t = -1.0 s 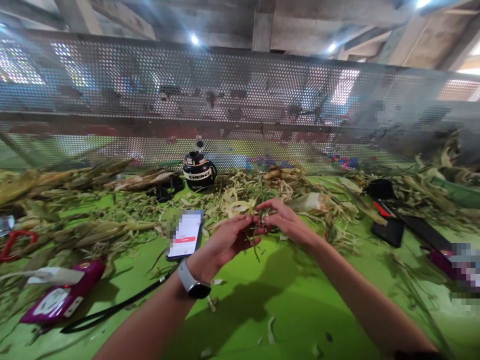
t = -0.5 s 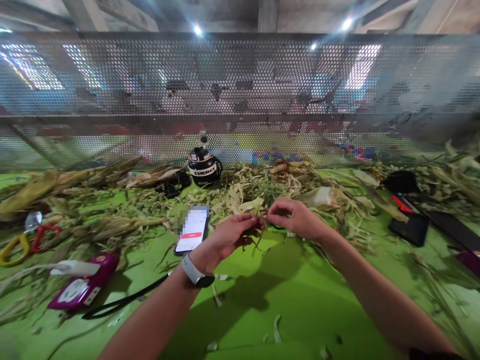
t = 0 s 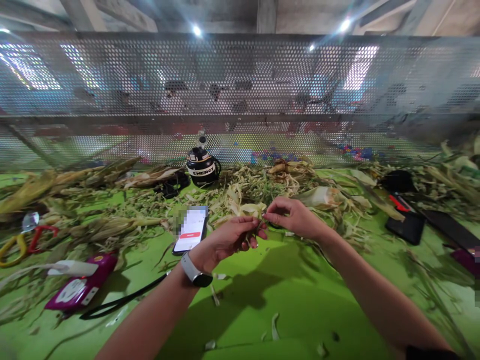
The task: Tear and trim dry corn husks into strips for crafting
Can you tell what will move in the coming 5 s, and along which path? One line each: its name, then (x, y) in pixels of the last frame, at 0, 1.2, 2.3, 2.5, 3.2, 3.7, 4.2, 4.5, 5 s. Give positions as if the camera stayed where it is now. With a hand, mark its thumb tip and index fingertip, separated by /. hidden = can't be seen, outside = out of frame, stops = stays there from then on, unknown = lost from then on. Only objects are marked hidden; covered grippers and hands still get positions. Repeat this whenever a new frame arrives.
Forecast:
pale corn husk piece: (253, 212) (357, 217) (302, 267) (311, 203) (261, 212) (256, 210) (250, 212) stops
left hand: (264, 222)/(262, 229) (308, 219)/(305, 216) (283, 241)/(283, 255) (273, 192)/(273, 202) (255, 206)/(255, 216) (252, 211)/(251, 214) (248, 214)/(251, 212) stops
right hand: (265, 217)/(267, 219) (268, 212)/(273, 227) (284, 195)/(280, 198) unknown

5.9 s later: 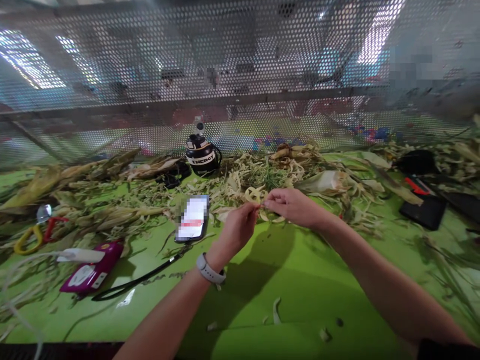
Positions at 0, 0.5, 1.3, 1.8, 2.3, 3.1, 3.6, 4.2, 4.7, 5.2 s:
pale corn husk piece: (257, 199) (258, 204) (256, 195) (254, 198) (255, 197) (264, 203) (270, 205) (264, 209) (262, 224) (261, 214)
left hand: (256, 212)/(263, 209) (253, 204)/(255, 201) (250, 215)/(252, 197) (250, 208)/(255, 198) (255, 210)/(260, 210) (264, 216)/(262, 217) (266, 224)/(270, 222) (267, 217)/(264, 214) (268, 223)/(264, 225) (263, 219)/(260, 222)
right hand: (265, 203)/(267, 210) (266, 209)/(273, 218) (249, 216)/(256, 216) (258, 210)/(267, 216) (260, 203)/(271, 209) (265, 194)/(277, 202) (269, 193)/(280, 196) (263, 200)/(278, 206) (286, 223)/(290, 222) (298, 225)/(303, 228)

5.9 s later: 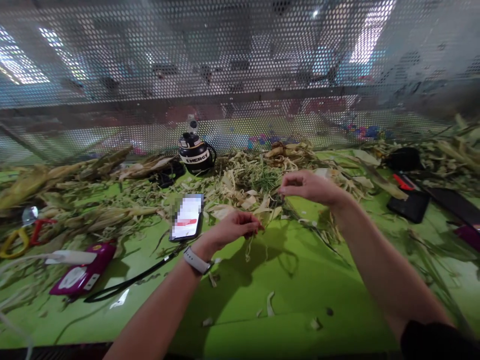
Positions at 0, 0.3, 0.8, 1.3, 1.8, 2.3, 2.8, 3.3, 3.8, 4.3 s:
pale corn husk piece: (259, 224) (261, 224) (257, 222) (257, 223) (259, 226) (258, 224) (257, 221) (261, 215) stops
left hand: (264, 226)/(261, 229) (266, 228)/(261, 234) (259, 217)/(255, 220) (260, 219)/(256, 220) (259, 223)/(257, 221) (257, 226)/(255, 221) (255, 223)/(253, 219) (254, 214)/(256, 206) (252, 212)/(253, 205) (245, 204)/(243, 199)
right hand: (278, 194)/(283, 197) (265, 193)/(262, 188) (261, 222)/(261, 226) (265, 225)/(262, 225) (265, 226)/(265, 228) (266, 228)/(255, 221) (263, 227)/(260, 226) (261, 212)/(256, 215) (260, 210)/(262, 211) (268, 209)/(267, 210)

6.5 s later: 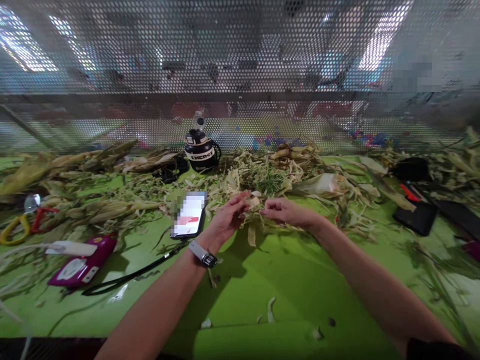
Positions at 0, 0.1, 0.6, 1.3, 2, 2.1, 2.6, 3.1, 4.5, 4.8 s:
left hand: (247, 204)/(248, 193) (243, 197)/(243, 188) (244, 198)/(244, 186) (255, 214)/(254, 212) (249, 206)/(248, 207) (243, 202)/(244, 202) (252, 207)/(249, 214) (259, 215)/(256, 223) (246, 202)/(243, 202) (245, 201)/(244, 200)
right hand: (258, 215)/(270, 219) (256, 211)/(264, 217) (245, 224)/(250, 226) (257, 203)/(258, 204) (262, 226)/(261, 227) (260, 224)/(261, 227) (260, 211)/(258, 215) (257, 206)/(257, 208) (313, 184)/(310, 177) (261, 212)/(261, 202)

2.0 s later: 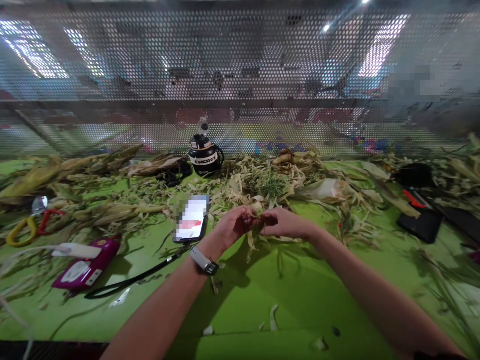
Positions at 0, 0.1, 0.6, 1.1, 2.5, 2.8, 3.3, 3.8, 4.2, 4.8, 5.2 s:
pale corn husk piece: (255, 221) (255, 221) (255, 215) (259, 218) (261, 214) (258, 213) (260, 215) (258, 214) (256, 212) (254, 210) (261, 215)
left hand: (252, 211)/(251, 212) (246, 207)/(247, 207) (255, 212)/(252, 219) (262, 220)/(258, 228) (249, 207)/(246, 207) (248, 206)/(247, 205) (259, 213)/(256, 214) (255, 216)/(256, 208) (255, 213)/(254, 210) (259, 213)/(260, 216) (263, 211)/(260, 222)
right hand: (264, 231)/(264, 232) (263, 230)/(264, 233) (262, 216)/(261, 220) (260, 211)/(260, 213) (315, 190)/(313, 183) (264, 217)/(264, 207) (263, 210)/(266, 214) (261, 211)/(267, 216) (261, 215)/(266, 220) (258, 225)/(257, 231) (262, 201)/(266, 209)

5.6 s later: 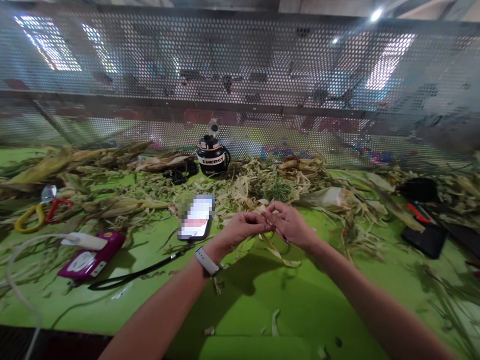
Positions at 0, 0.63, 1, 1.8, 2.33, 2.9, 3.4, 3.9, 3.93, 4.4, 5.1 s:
pale corn husk piece: (269, 226) (262, 210) (268, 213) (274, 219) (270, 218) (263, 212) (266, 211) (264, 209) (264, 209) (266, 211) (259, 205)
black-handled scissors: hidden hidden hidden (306, 222) (306, 222) (293, 211) (320, 205) (285, 220) (285, 220) (285, 224) (273, 223)
left hand: (272, 227)/(269, 229) (245, 198)/(244, 201) (267, 218)/(260, 222) (267, 220)/(266, 222) (264, 224)/(266, 228) (258, 216)/(263, 207) (264, 220)/(263, 207) (264, 219)/(262, 206) (264, 219)/(262, 206) (267, 226)/(265, 212) (263, 217)/(254, 197)
right hand: (263, 212)/(268, 219) (281, 197)/(285, 204) (279, 198)/(289, 207) (297, 187)/(297, 195) (301, 211)/(300, 215) (297, 219)/(294, 215) (324, 214)/(325, 212) (293, 237)/(298, 231) (293, 238)/(298, 231) (292, 240)/(296, 234) (294, 238)/(298, 240)

